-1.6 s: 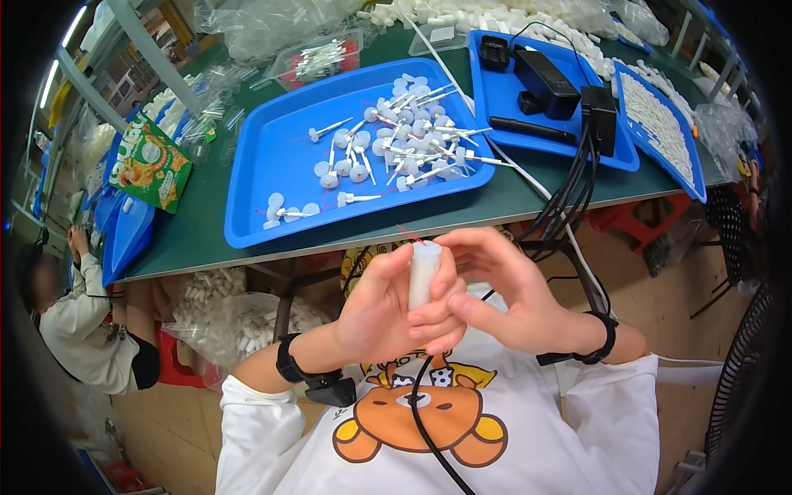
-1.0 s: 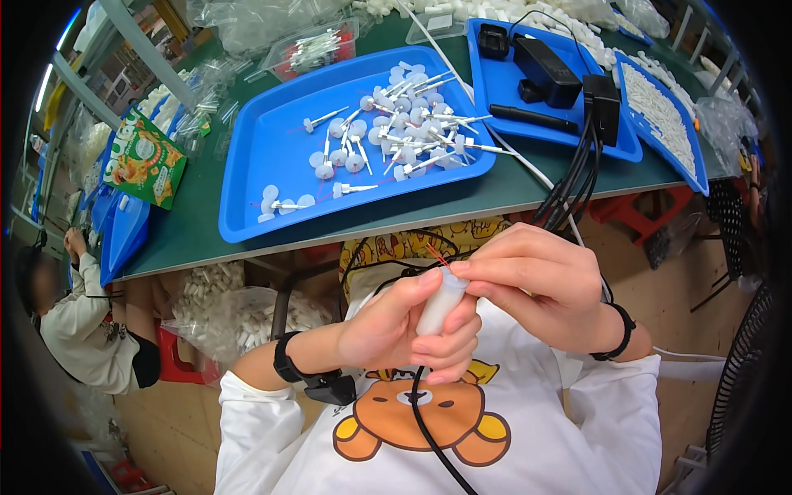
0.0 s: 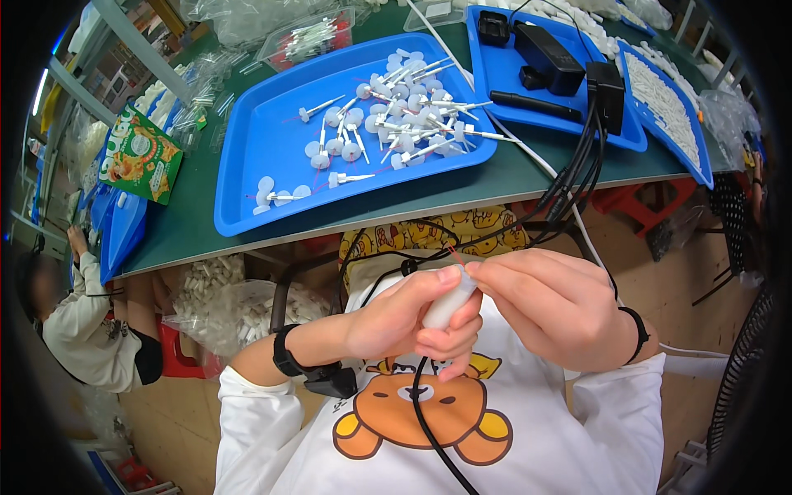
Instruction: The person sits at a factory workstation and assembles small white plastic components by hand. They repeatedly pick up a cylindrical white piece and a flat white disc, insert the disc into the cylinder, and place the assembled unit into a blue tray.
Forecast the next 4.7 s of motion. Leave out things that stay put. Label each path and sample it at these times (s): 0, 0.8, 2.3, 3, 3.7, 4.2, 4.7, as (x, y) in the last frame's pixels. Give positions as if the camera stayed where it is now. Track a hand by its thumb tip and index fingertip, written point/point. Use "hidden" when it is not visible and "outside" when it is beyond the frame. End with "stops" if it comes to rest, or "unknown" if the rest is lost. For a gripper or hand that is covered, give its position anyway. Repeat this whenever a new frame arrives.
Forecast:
white cylinder assembly with cap and red wires: (449, 299) (446, 294) (430, 276) (424, 270) (424, 234) (427, 227) (421, 236)
left hand: (454, 259)/(445, 325) (449, 255)/(436, 320) (432, 231)/(431, 300) (390, 213)/(433, 292) (392, 216)/(453, 224) (399, 220)/(454, 202) (404, 253)/(449, 226)
right hand: (502, 308)/(487, 264) (485, 297)/(481, 261) (491, 282)/(466, 256) (503, 252)/(480, 209) (513, 301)/(514, 278) (471, 385)/(516, 362) (454, 392)/(512, 371)

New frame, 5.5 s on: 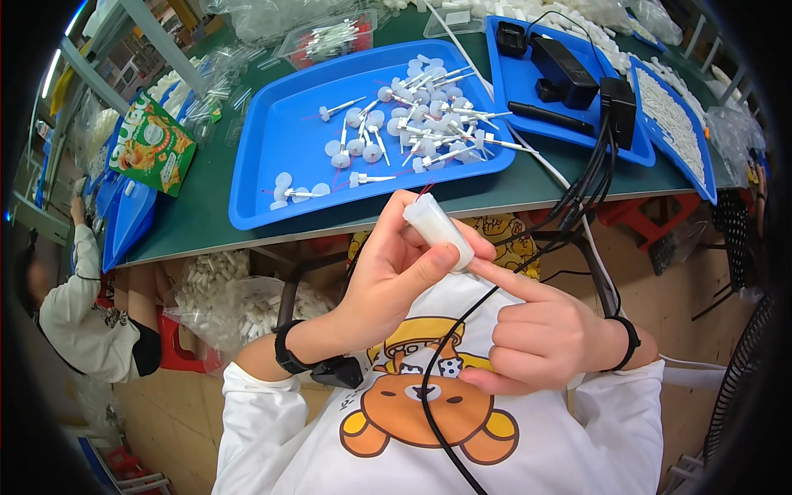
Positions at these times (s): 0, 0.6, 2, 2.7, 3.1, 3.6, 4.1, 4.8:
white cylinder assembly with cap and red wires: (438, 231) (435, 230) (212, 296) hidden hidden hidden hidden hidden
left hand: (443, 251)/(451, 219) (450, 258)/(452, 221) (218, 296)/(218, 318) (261, 301)/(260, 275) (462, 129)/(467, 86) (315, 9)/(343, 33) (513, 131)/(496, 154) (276, 85)/(296, 93)
right hand: (469, 370)/(528, 355) (457, 365)/(515, 353) (487, 349)/(523, 345) (460, 352)/(472, 339) (315, 367)/(305, 281) (329, 313)/(330, 274) (323, 335)/(327, 279) (412, 138)/(409, 126)

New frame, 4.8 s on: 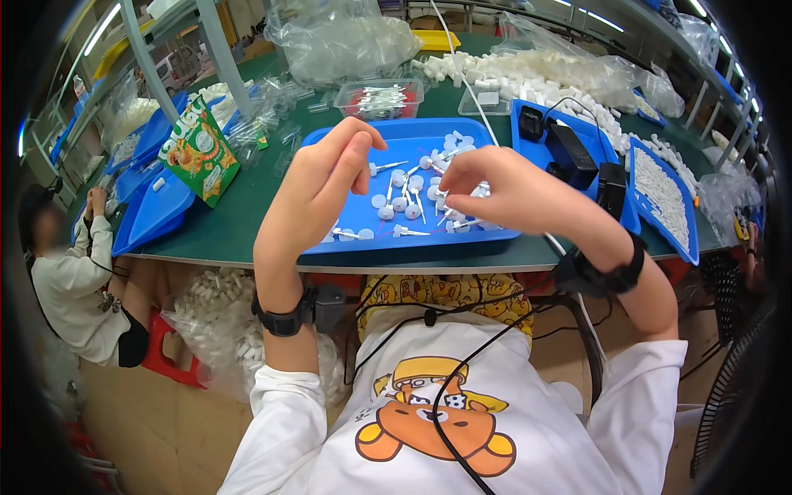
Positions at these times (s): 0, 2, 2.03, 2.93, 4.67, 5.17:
left hand: (370, 142)/(377, 150) (393, 201)/(392, 194) (394, 201)/(393, 194) (410, 212)/(407, 206) (416, 216)/(414, 210) (434, 198)/(440, 181)
right hand: (455, 204)/(451, 194) (649, 199)/(650, 195) (650, 198)/(649, 194) (630, 156)/(635, 147) (612, 154)/(615, 148) (642, 100)/(640, 94)

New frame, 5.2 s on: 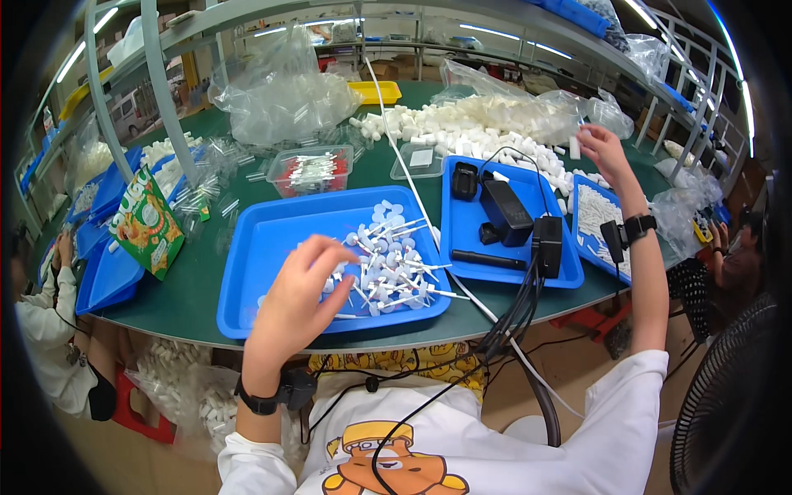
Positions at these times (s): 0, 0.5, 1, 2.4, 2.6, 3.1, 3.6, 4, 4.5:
white cylindrical piece: (574, 147) (412, 333) (427, 330) (430, 343) (434, 352) (436, 374) (431, 361) (433, 358) (446, 371)
white disc with stem and red wires: hidden (414, 289) (456, 298) (456, 377) (453, 368) (457, 368) (455, 354) (458, 352) (466, 366)
left hand: (351, 285)/(354, 269) (428, 347)/(403, 290) (417, 343)/(405, 305) (424, 353)/(434, 318) (426, 362)/(441, 331) (433, 378)/(436, 356) (436, 378)/(434, 351) (435, 369)/(439, 348) (438, 381)/(446, 365)
right hand: (581, 137)/(580, 130) (425, 328)/(410, 294) (468, 319)/(452, 293) (462, 394)/(450, 368) (461, 383)/(445, 361) (466, 384)/(459, 356) (460, 372)/(453, 342) (452, 381)/(453, 338) (457, 387)/(449, 356)

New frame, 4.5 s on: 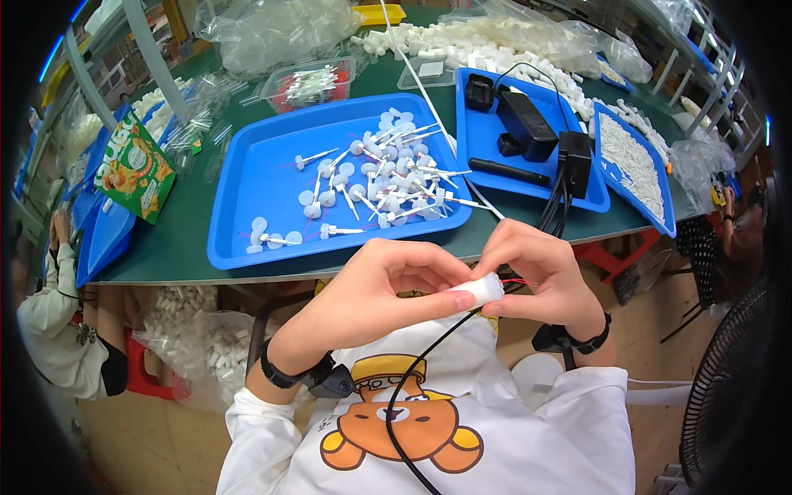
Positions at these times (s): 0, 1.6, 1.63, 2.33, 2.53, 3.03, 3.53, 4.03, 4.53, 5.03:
white cylindrical piece: (470, 293) (542, 261) (543, 262) (553, 310) (533, 309) (505, 303) (496, 296) (491, 278) (497, 286) (495, 292)
white disc with stem and red wires: (494, 287) (571, 245) (571, 246) (590, 299) (569, 297) (541, 301) (527, 287) (509, 254) (518, 261) (514, 267)
clear plastic tube: hidden (218, 163) (220, 163) (456, 326) (468, 326) (462, 320) (460, 313) (467, 313) (473, 317) (469, 324)
left hand: (461, 305)/(469, 286) (217, 171)/(212, 169) (218, 173)/(212, 169) (457, 343)/(464, 303) (472, 339)/(484, 298) (474, 335)/(479, 297) (471, 332)/(457, 302) (486, 336)/(484, 298) (491, 342)/(501, 320) (485, 346)/(493, 312)
right hand: (482, 314)/(474, 274) (526, 282)/(526, 253) (526, 283)/(526, 254) (524, 337)/(531, 299) (504, 333)/(513, 299) (480, 326)/(487, 292) (474, 325)/(469, 288) (486, 300)/(473, 282) (499, 310)/(474, 285) (491, 318)/(480, 298)

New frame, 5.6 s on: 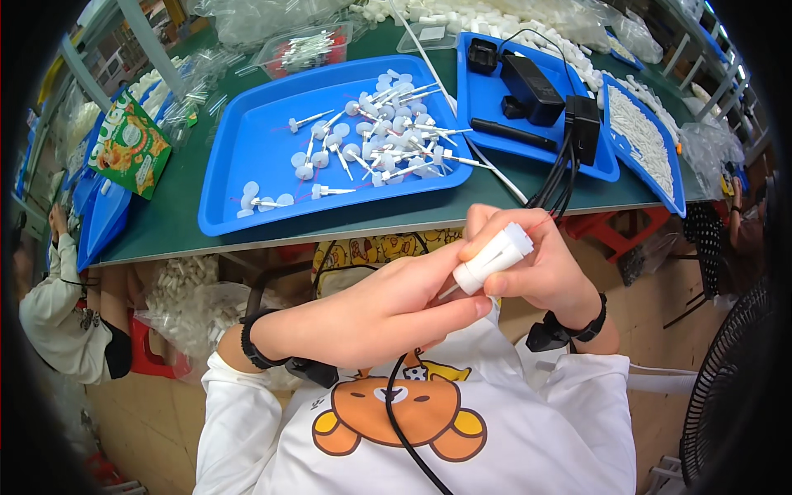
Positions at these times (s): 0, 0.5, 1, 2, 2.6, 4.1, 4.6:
white cylindrical piece: (490, 261) (482, 250) (477, 265) (456, 254) (434, 273) (418, 256) (411, 248)
white disc with stem and red wires: (519, 239) (498, 230) (492, 234) (462, 243) (453, 249) (419, 243) (411, 236)
clear plastic tube: (454, 287) (468, 271) (473, 271) (453, 259) (432, 277) (418, 259) (411, 250)
left hand: (482, 309)/(495, 254) (469, 247)/(497, 248) (478, 250)/(497, 273) (443, 267)/(471, 252) (444, 226)/(458, 259) (434, 250)/(445, 264) (423, 244)/(432, 263)
right hand: (486, 292)/(467, 259) (478, 270)/(460, 235) (497, 262)/(478, 219) (464, 265)/(461, 239) (439, 310)/(443, 231) (393, 274)/(402, 262) (392, 255)/(398, 271)

